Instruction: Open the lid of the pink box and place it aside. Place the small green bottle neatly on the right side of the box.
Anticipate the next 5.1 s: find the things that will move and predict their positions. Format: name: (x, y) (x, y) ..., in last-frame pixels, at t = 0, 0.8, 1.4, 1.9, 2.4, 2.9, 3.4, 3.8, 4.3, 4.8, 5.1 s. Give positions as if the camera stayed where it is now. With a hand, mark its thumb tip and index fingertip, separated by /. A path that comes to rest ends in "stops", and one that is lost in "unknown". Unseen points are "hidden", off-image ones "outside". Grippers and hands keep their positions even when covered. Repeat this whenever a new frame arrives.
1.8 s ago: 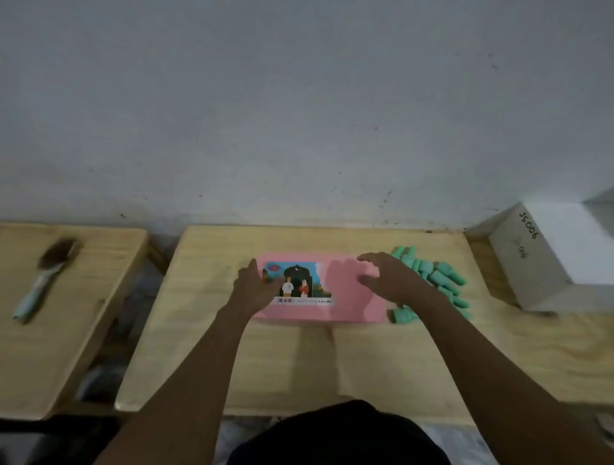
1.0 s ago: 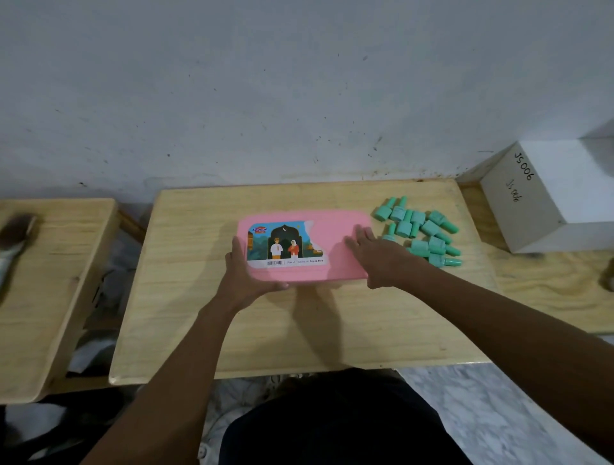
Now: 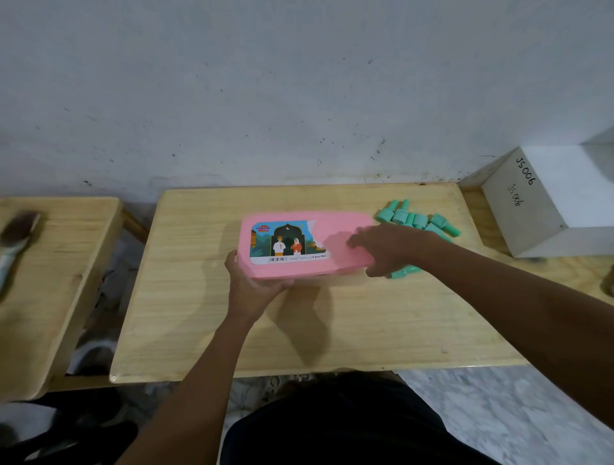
pink lid with picture label: (306, 244) (305, 244) (302, 204) (288, 172) (242, 188) (189, 235) (210, 272) (211, 273) (207, 268) stops
left hand: (295, 283)/(245, 250) (294, 280)/(256, 262) (284, 270)/(247, 261) (230, 236)/(233, 240) (223, 195)/(227, 189) (145, 231)/(152, 220) (180, 262)/(166, 253) (223, 275)/(209, 261) (239, 245)/(237, 248) (247, 249)/(250, 269) (247, 251)/(250, 269)
right hand: (365, 267)/(347, 238) (363, 274)/(345, 237) (357, 195)/(344, 194) (344, 150)/(338, 145) (281, 209)/(265, 196) (273, 287)/(268, 272) (279, 280)/(272, 277) (282, 276)/(275, 275) (286, 278)/(281, 272) (305, 258)/(308, 250) (307, 260)/(308, 250)

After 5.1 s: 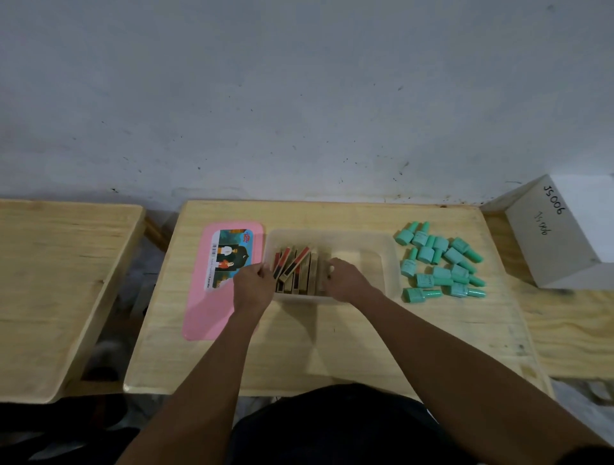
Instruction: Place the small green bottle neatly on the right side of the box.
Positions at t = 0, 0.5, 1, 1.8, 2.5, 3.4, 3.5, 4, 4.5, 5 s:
small green bottle: (427, 281) hidden hidden (435, 284) (391, 241) (357, 247) (358, 247) (359, 251) (359, 249) (364, 246)
small green bottle: (463, 290) (463, 290) (463, 290) (468, 293) (432, 249) (378, 250) stops
left hand: (265, 267)/(268, 286) (282, 250)/(269, 239) (447, 280)/(446, 267) (439, 283)/(437, 272) (396, 235)/(392, 235) (363, 247)/(359, 243) (361, 248)/(359, 242) (359, 254)/(360, 244) (364, 252)/(360, 245) (372, 245)/(364, 246)
right hand: (325, 279)/(325, 269) (382, 267)/(376, 255) (478, 308)/(480, 292) (480, 299)/(479, 296) (447, 240)/(444, 233) (387, 250)/(387, 243) (388, 249)/(388, 242) (386, 245)/(387, 238) (387, 246)/(388, 239) (445, 260)/(442, 253)

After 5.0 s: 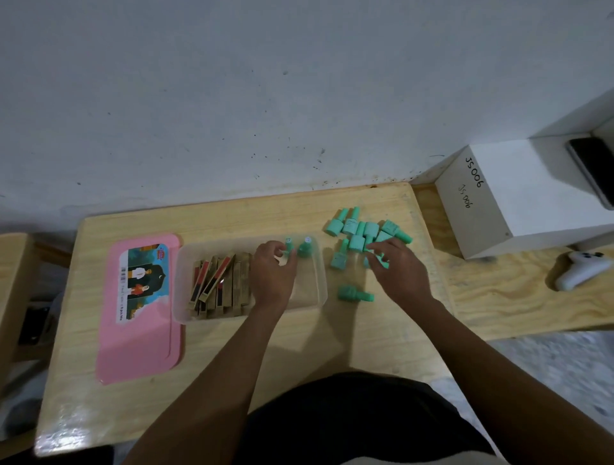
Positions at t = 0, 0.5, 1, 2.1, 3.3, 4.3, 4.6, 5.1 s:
small green bottle: (374, 264) (374, 264) (378, 266) (305, 243) (290, 257) stops
small green bottle: (393, 257) (393, 257) (394, 257) (348, 247) (305, 257) stops
left hand: (294, 248)/(286, 249) (383, 271)/(380, 251) (384, 264)/(382, 250) (308, 239)/(305, 238) (292, 261)/(289, 249) (290, 257)/(282, 249) (329, 258)/(326, 255) (353, 258)/(339, 240)
right hand: (370, 253)/(368, 245) (410, 264)/(406, 252) (403, 262)/(402, 254) (358, 238)/(358, 232) (308, 254)/(312, 244) (357, 253)/(360, 243) (394, 262)/(393, 259) (374, 252)/(373, 226)

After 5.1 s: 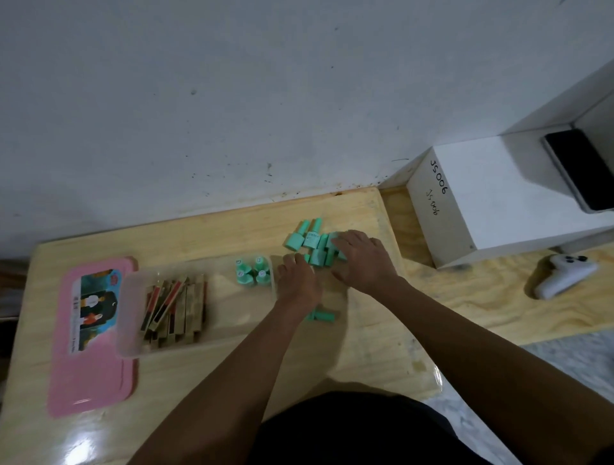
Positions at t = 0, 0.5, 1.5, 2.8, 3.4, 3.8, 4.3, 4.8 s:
small green bottle: (300, 269) (305, 259) (283, 271) (240, 289) stops
small green bottle: (333, 246) (331, 246) (317, 240) (260, 287) stops
left hand: (312, 275)/(299, 256) (306, 263)/(300, 256) (283, 258)/(281, 259) (245, 293)/(240, 281) (246, 289)/(241, 279) (247, 290)/(241, 279) (286, 273)/(282, 268) (353, 263)/(353, 243)
right hand: (335, 268)/(334, 239) (324, 262)/(328, 237) (334, 219)/(332, 226) (259, 290)/(264, 283) (262, 287)/(263, 280) (265, 287)/(267, 279) (372, 260)/(372, 253) (369, 247)/(370, 241)

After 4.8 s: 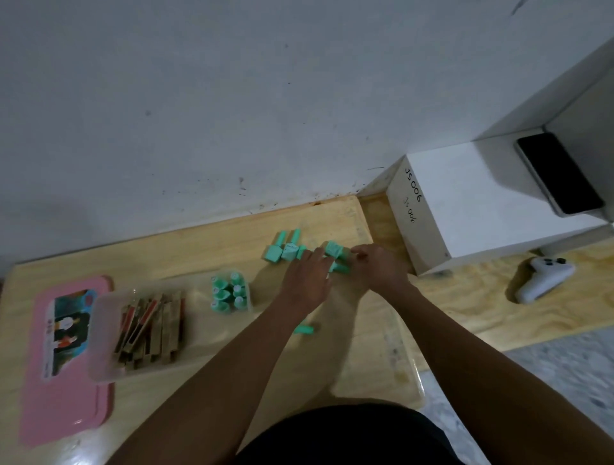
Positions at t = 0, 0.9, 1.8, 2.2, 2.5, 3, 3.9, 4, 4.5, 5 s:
small green bottle: (334, 267) (332, 254) (214, 297) (206, 313) (211, 314) (222, 317) (219, 316) stops
small green bottle: (337, 251) (353, 237) (255, 297) (236, 308) (241, 307) (243, 311) stops
small green bottle: (291, 248) (291, 248) (291, 248) (291, 248) (291, 248) (291, 248) (291, 248) (291, 248) (291, 248) (295, 236)
left hand: (331, 274)/(332, 253) (334, 261)/(334, 258) (213, 297)/(212, 291) (206, 314)/(206, 301) (214, 322)/(215, 309) (225, 322)/(227, 309) (221, 316)/(213, 306) (218, 317)/(206, 306) (267, 257)/(270, 254) (298, 233)/(287, 234)
right hand: (348, 257)/(350, 251) (368, 235)/(368, 233) (256, 294)/(256, 277) (231, 317)/(230, 304) (239, 315)/(238, 306) (243, 315)/(241, 305) (273, 298)/(268, 288) (291, 292)/(288, 282) (309, 264)/(308, 262) (291, 258)/(309, 258)

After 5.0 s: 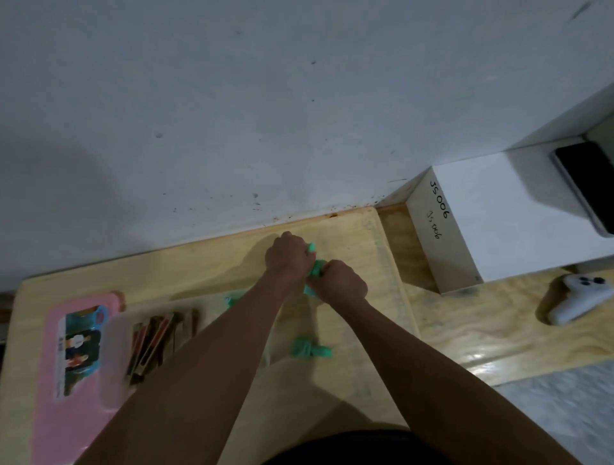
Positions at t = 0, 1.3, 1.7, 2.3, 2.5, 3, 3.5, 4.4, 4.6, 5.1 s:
small green bottle: (310, 250) (246, 303) (226, 328) (216, 351) (218, 353) (227, 349) (234, 348) (236, 344) (234, 345) (236, 351)
small green bottle: (315, 276) (295, 301) (272, 327) (247, 348) (253, 347) (254, 347) (259, 344) stops
left hand: (313, 248)/(302, 248) (245, 288)/(241, 294) (221, 314)/(218, 316) (212, 341)/(205, 343) (214, 344)/(207, 346) (230, 355)/(223, 355) (238, 354)/(231, 359) (242, 352)/(232, 344) (239, 354)/(226, 348) (243, 294)/(238, 270)
right hand: (306, 274)/(325, 274) (293, 284)/(283, 277) (267, 313)/(271, 295) (249, 355)/(254, 346) (252, 353)/(258, 340) (251, 352)/(260, 336) (259, 354)/(263, 334) (269, 345)/(272, 330) (288, 331)/(289, 323) (308, 288)/(309, 274)

